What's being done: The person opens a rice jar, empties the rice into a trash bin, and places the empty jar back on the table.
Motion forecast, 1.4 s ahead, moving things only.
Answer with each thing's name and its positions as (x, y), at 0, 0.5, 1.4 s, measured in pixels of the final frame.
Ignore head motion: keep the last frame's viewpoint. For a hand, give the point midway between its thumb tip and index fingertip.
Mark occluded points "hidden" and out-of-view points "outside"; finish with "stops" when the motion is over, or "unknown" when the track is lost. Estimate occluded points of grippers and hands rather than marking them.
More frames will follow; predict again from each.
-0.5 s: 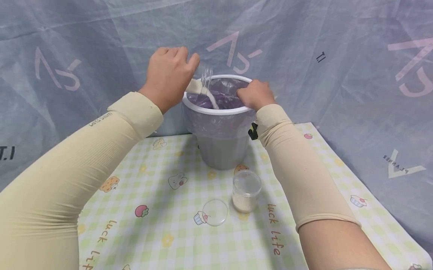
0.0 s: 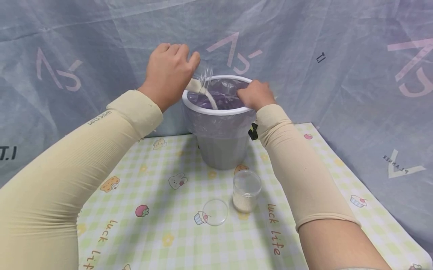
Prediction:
clear plastic rice jar: (194, 76) (197, 73) (209, 82)
left hand: (185, 63) (189, 58) (210, 61)

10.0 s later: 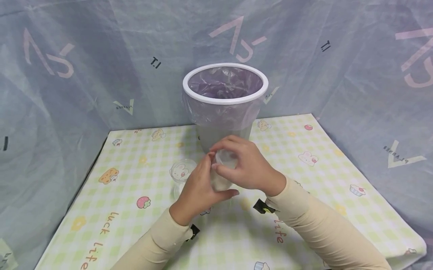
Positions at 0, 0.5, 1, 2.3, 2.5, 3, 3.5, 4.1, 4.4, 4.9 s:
clear plastic rice jar: (223, 173) (218, 169) (217, 166) (219, 175) (220, 177) (219, 177) (216, 172) (218, 163) stops
left hand: (229, 173) (224, 167) (218, 166) (223, 177) (224, 178) (223, 178) (215, 174) (215, 164) (216, 166) (217, 170)
right hand: (213, 160) (207, 157) (213, 151) (214, 160) (215, 162) (216, 164) (214, 154) (223, 149) stops

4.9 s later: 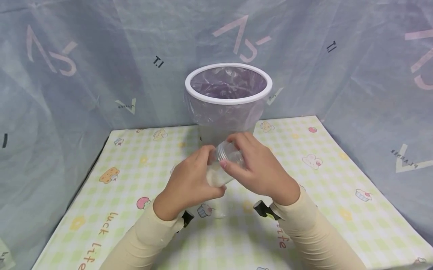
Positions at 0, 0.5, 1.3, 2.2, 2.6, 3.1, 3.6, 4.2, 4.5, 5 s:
left hand: (219, 171) (219, 172) (220, 173) (217, 168) (218, 170) (219, 171) (214, 164) (215, 167) (216, 168) (217, 171)

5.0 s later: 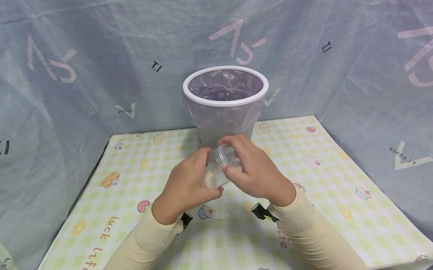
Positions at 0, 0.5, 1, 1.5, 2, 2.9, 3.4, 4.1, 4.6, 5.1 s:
clear plastic rice jar: (219, 168) (219, 170) (218, 170) (218, 171) (217, 170) (212, 164) stops
clear round jar lid: (229, 157) (230, 160) (230, 161) (230, 163) (232, 162) (233, 156) (238, 161) (240, 179) (240, 187) (242, 191)
left hand: (216, 172) (217, 176) (218, 177) (218, 177) (217, 176) (209, 169) stops
right hand: (224, 155) (225, 158) (226, 160) (226, 162) (229, 161) (232, 155) (236, 157) (238, 177) (236, 186) (237, 191)

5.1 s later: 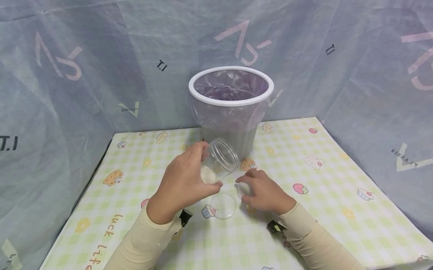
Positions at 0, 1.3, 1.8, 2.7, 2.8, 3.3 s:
right hand: (241, 190) (242, 164) (242, 135) (249, 94) (247, 93) (247, 84)

